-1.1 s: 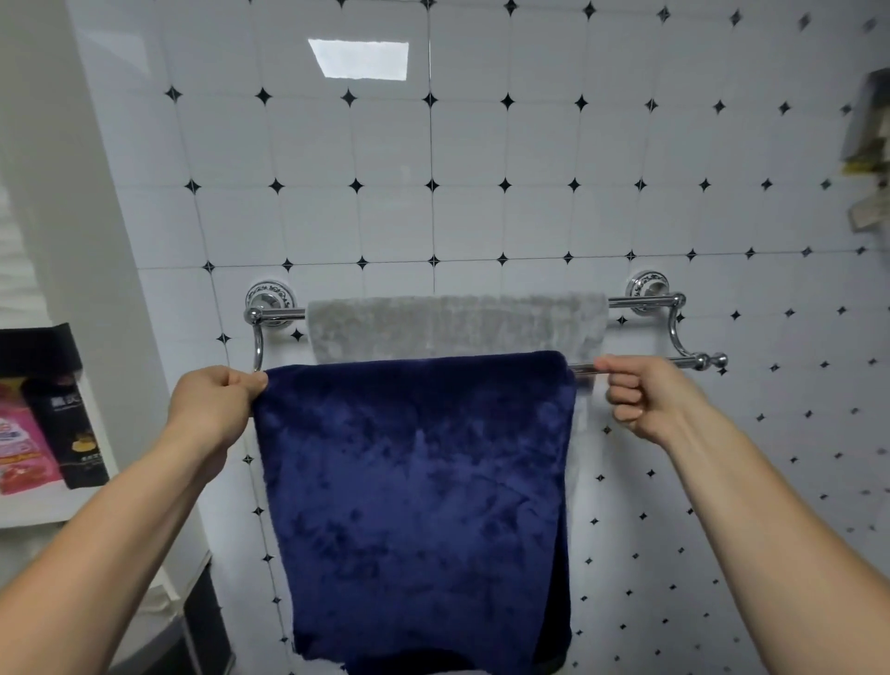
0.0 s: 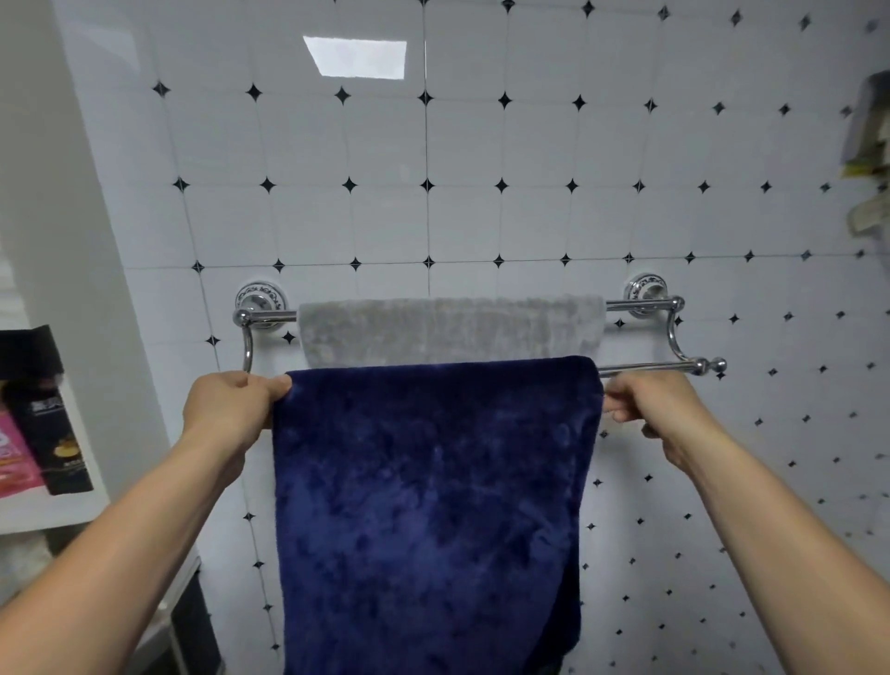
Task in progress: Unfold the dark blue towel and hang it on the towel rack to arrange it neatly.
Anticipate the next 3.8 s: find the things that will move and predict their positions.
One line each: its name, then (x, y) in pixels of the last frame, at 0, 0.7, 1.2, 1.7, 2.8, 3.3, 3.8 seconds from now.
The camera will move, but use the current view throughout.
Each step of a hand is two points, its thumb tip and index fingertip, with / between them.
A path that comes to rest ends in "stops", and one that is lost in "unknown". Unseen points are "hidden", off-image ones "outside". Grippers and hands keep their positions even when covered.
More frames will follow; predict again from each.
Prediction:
dark blue towel: (434, 515) (460, 514) (460, 519) (473, 521) (454, 523) stops
left hand: (290, 377)/(284, 394) (301, 384)/(284, 408) (320, 372)/(299, 400) (299, 394)/(288, 413) (303, 394)/(288, 414) (312, 422)/(296, 414) (310, 410)/(301, 423)
right hand: (611, 386)/(605, 391) (592, 355)/(607, 361) (585, 365)/(593, 361) (585, 351)/(608, 360) (585, 409)/(582, 405) (581, 422)/(589, 424) (593, 386)/(597, 393)

